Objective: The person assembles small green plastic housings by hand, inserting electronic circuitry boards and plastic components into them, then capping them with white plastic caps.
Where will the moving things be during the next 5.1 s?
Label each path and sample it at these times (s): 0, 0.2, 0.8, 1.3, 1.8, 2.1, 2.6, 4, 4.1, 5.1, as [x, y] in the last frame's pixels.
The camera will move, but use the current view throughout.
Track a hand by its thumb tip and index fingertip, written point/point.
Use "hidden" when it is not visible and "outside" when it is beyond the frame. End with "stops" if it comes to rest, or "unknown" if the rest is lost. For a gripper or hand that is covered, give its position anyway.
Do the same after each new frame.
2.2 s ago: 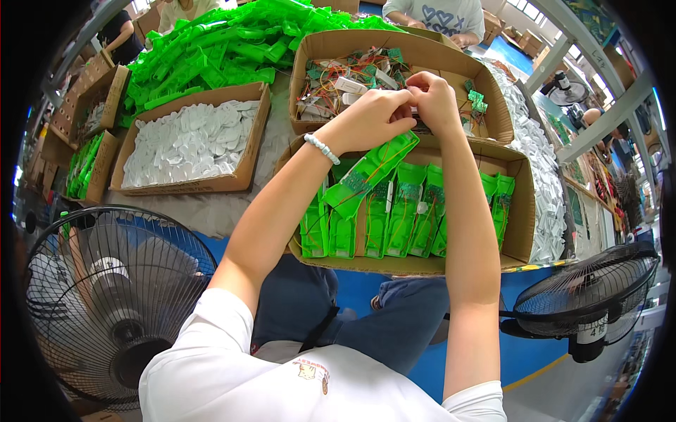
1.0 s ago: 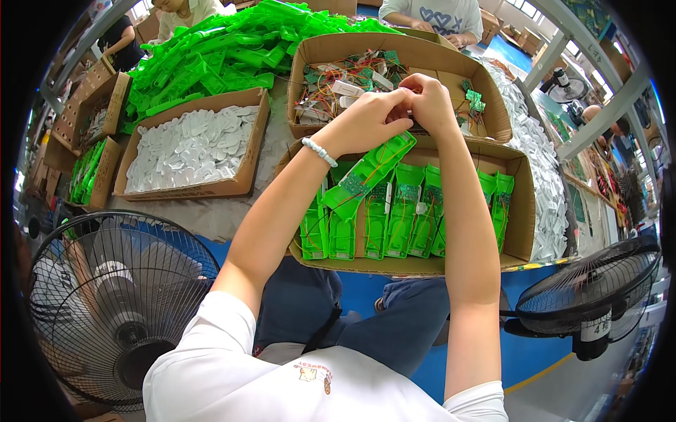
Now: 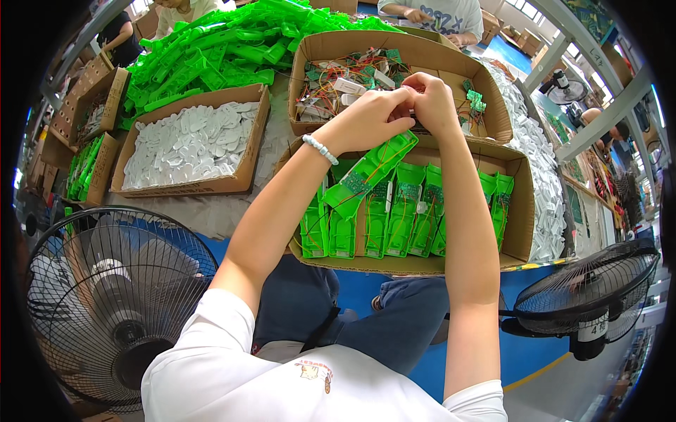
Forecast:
green plastic housing with circuit board and wires: [370, 173] [370, 173] [370, 173] [370, 173] [370, 173] [370, 173] [370, 173] [370, 173] [370, 173] [384, 204]
right hand: [404, 87]/[405, 85] [404, 87]/[405, 85] [404, 87]/[404, 86] [404, 87]/[403, 86] [405, 87]/[404, 86] [410, 87]/[410, 85] [377, 62]/[375, 55] [413, 99]/[413, 94] [413, 97]/[414, 92] [414, 91]/[414, 89]

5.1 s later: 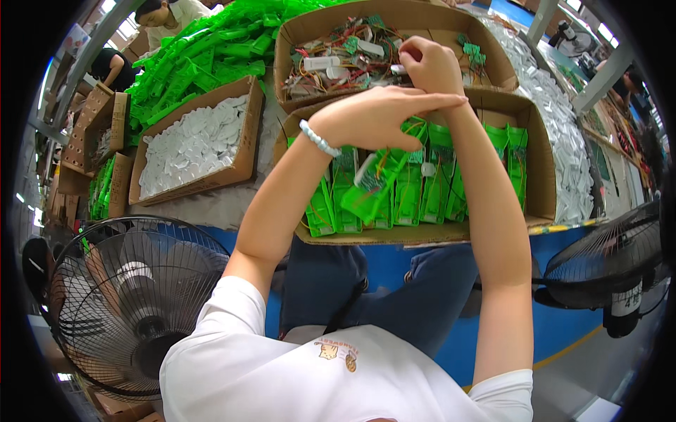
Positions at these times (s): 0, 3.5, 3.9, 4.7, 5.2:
green plastic housing with circuit board and wires: [382, 172] [373, 184] stops
right hand: [402, 52]/[402, 50] [397, 59]/[401, 55] [409, 61]/[411, 60] [396, 66]/[401, 62] [398, 56]/[400, 54]

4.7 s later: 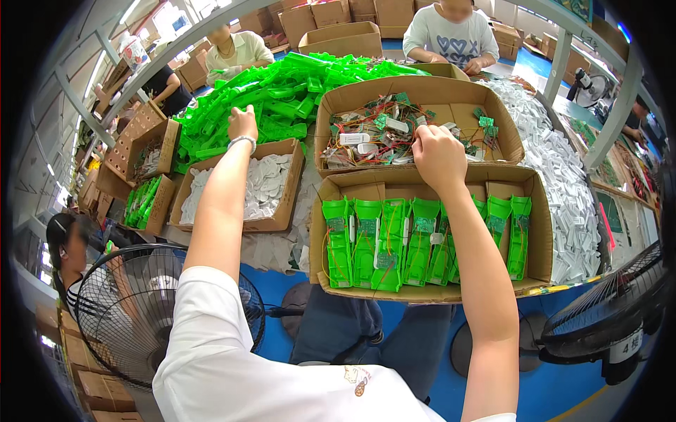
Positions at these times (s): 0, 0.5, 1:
empty green plastic housing: hidden [312, 23] [462, 113]
left hand: [247, 117]/[249, 109] [314, 23]/[299, 9] [453, 158]/[461, 142]
right hand: [418, 142]/[423, 139] [420, 134]/[423, 132] [471, 105]/[457, 103]

